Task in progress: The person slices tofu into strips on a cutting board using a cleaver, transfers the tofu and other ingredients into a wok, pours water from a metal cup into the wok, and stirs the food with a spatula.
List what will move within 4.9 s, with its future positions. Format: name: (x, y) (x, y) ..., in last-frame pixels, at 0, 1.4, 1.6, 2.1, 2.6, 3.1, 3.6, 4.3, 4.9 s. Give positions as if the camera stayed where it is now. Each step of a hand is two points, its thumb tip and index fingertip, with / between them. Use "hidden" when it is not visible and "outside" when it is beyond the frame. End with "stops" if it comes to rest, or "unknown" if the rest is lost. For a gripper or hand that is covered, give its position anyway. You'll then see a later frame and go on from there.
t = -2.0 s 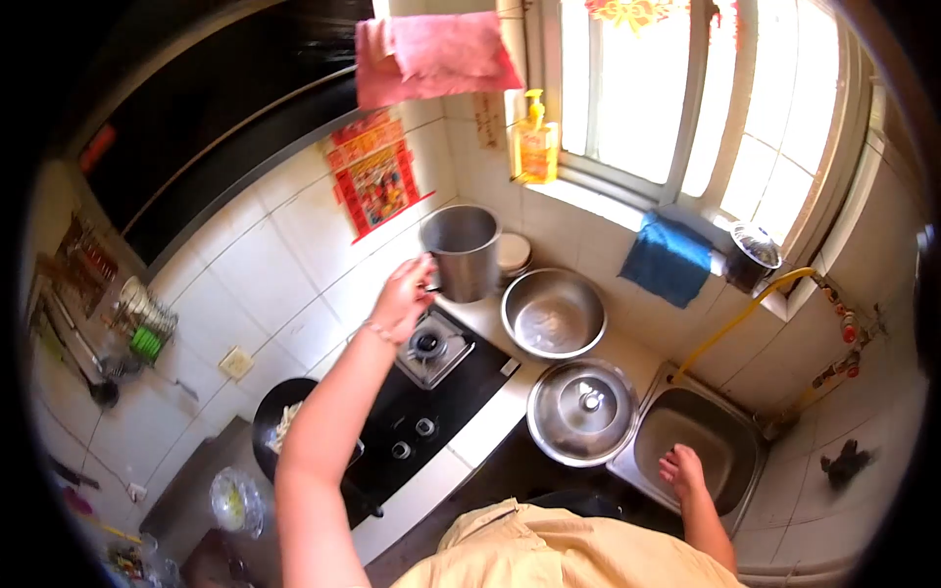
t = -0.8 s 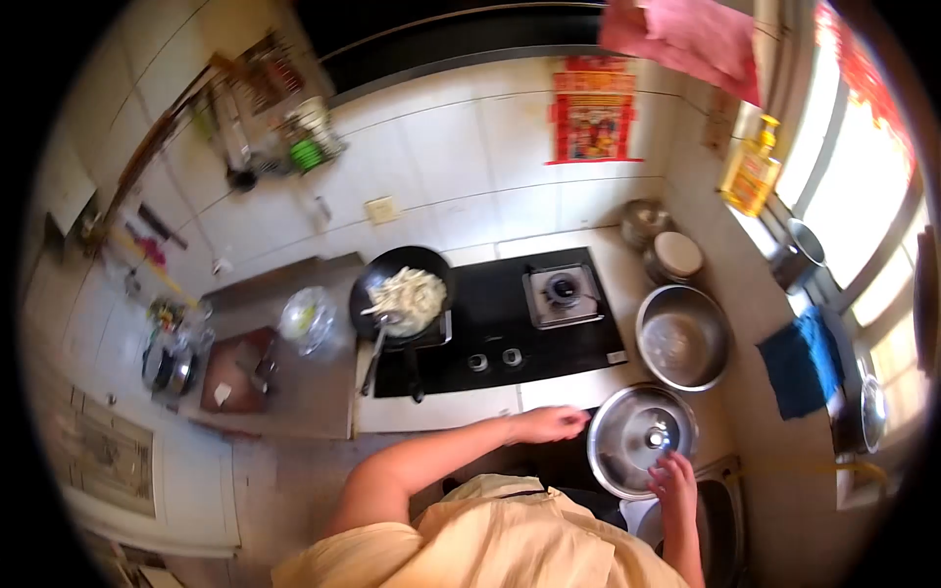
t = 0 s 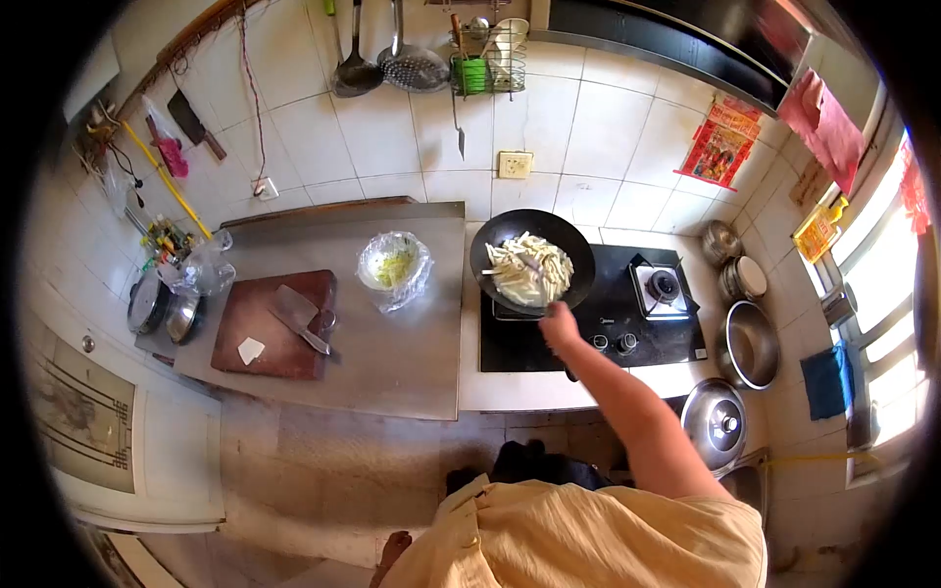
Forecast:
metal spatula: (541, 282) (576, 270) (577, 291) (537, 248) (587, 250) (525, 243) (575, 297) (544, 254) (568, 281)
left hand: (407, 537)/(402, 535) (421, 486)/(413, 482) (421, 480)/(415, 476) (424, 492)/(417, 486) (428, 490)/(419, 485) (426, 490)/(418, 486) (425, 484)/(419, 480) (427, 478)/(420, 475) (393, 442)/(387, 438)
right hand: (548, 317)/(554, 301) (622, 292)/(613, 288) (610, 309)/(605, 305) (554, 270)/(547, 264) (595, 281)/(594, 278) (546, 269)/(545, 262) (614, 310)/(611, 308) (564, 279)/(562, 280) (592, 318)/(592, 302)

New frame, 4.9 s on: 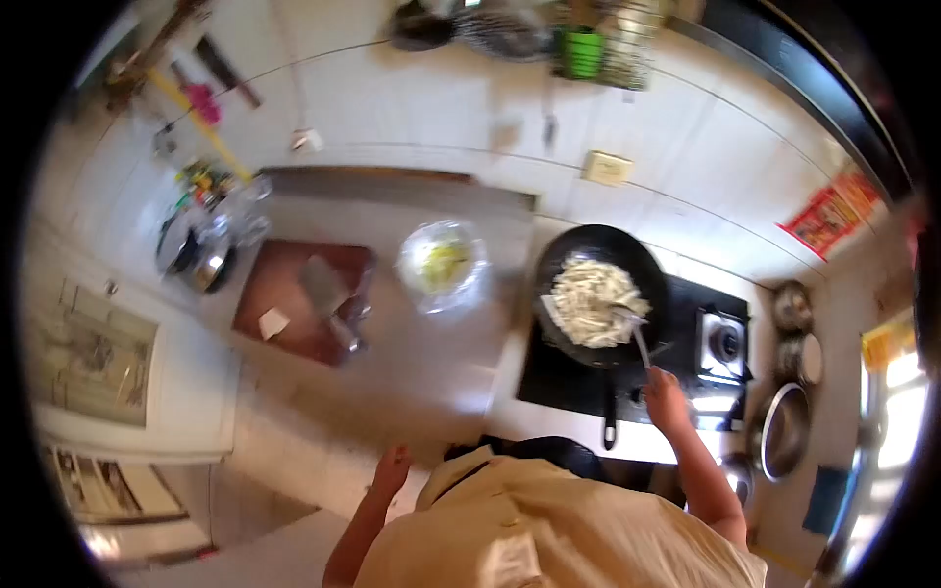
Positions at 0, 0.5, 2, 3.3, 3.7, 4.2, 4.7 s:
steel cleaver: (328, 294) (328, 294) (300, 312) (300, 292) (306, 291) (297, 286) (300, 282)
white tofu block: (273, 322) (270, 317) (308, 315) (306, 295) stops
left hand: (409, 455)/(403, 446) (275, 331)/(268, 315) (304, 328)/(306, 314) (302, 307)/(303, 298) stops
right hand: (649, 388)/(654, 368) (421, 359)/(420, 335) (296, 339)/(312, 344) (306, 321)/(309, 318) (310, 308)/(316, 308) (302, 312)/(308, 314) (306, 306)/(310, 301)

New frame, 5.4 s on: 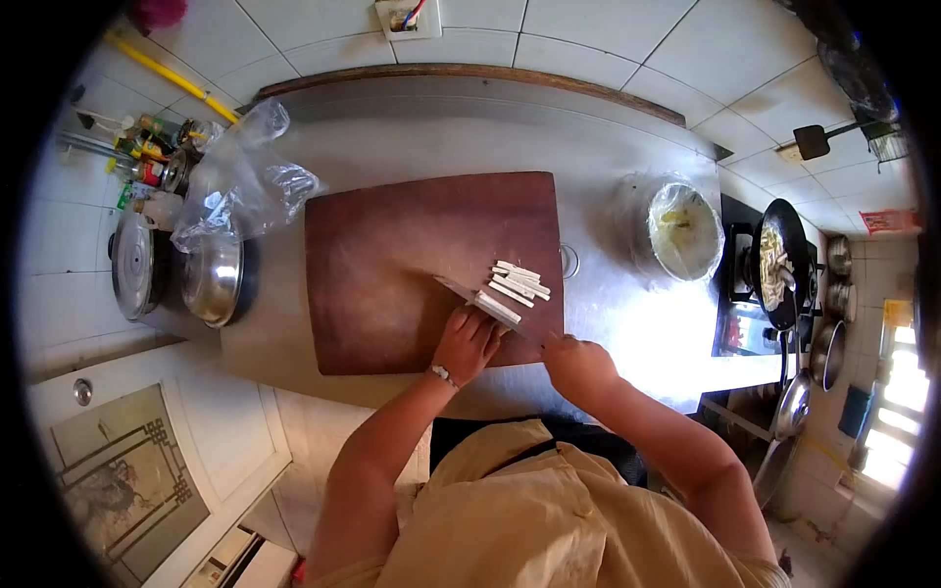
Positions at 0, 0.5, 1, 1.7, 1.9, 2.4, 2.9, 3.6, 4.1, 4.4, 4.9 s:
steel cleaver: (478, 303) (488, 295) (463, 299) (472, 307) (457, 294) (474, 318) (453, 286) (437, 265) (539, 260) (597, 291) (611, 305)
white tofu block: (493, 310) (492, 315) (491, 316) (488, 319) (485, 313) (486, 320) (483, 324) (476, 317) (426, 322) outside hidden
left hand: (496, 336)/(494, 320) (492, 336)/(487, 321) (492, 337)/(490, 320) (490, 337)/(486, 324) (490, 338)/(487, 322) (488, 337)/(482, 324) (484, 342)/(479, 325) (484, 330)/(475, 309) (404, 337)/(415, 330) outside outside
right hand: (547, 355)/(548, 347) (542, 345)/(549, 339) (527, 335)/(526, 327) (533, 351)/(539, 348) (510, 330)/(520, 327) (541, 363)/(546, 360) (509, 341)/(523, 337) (495, 319)/(505, 312) (571, 329)/(569, 338) (608, 343)/(606, 353) (609, 350)/(604, 360)

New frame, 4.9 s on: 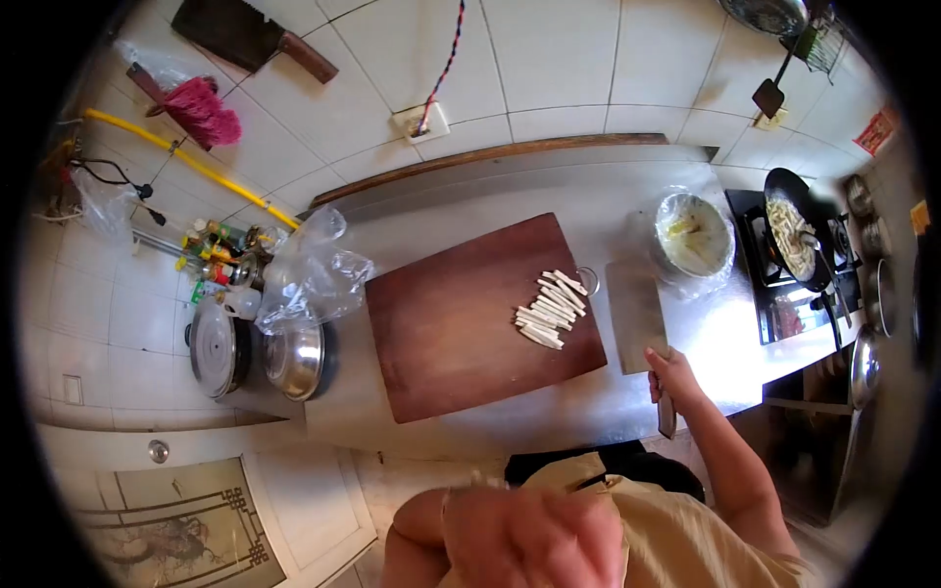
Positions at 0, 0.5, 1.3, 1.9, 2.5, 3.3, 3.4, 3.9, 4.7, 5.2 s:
metal spatula: (816, 250) (816, 250) (816, 250) (816, 250) (816, 250) (816, 250) (816, 250) (817, 258) (790, 225) (810, 291)
steel cleaver: (637, 316) (613, 342) (628, 357) (838, 288) (817, 295) (496, 308) (523, 257) stops
bunch of freshly cut tofu strips: (550, 309) (557, 319) (631, 315) (844, 219) hidden hidden hidden hidden hidden hidden
pile of stir-fried tofu strips: (791, 238) (791, 238) (791, 238) (791, 238) (791, 238) (791, 238) (791, 238) (791, 238) (786, 239) (814, 248)
left hand: (539, 523)/(561, 522) (555, 307)/(553, 289) (642, 328)/(622, 297) (842, 228)/(830, 205) (663, 353)/(660, 350) (474, 378)/(464, 373) (479, 360)/(470, 353) (533, 324)/(508, 317) (738, 401)/(720, 388) (720, 416)/(704, 400)
right hand: (642, 353)/(642, 364) (620, 374)/(617, 388) (648, 379)/(644, 404) (856, 324)/(848, 338) (835, 327)/(831, 337) (602, 328)/(587, 306) (654, 320)/(647, 292) (848, 321)/(855, 300) (844, 266)/(837, 256) (868, 332)/(863, 313)

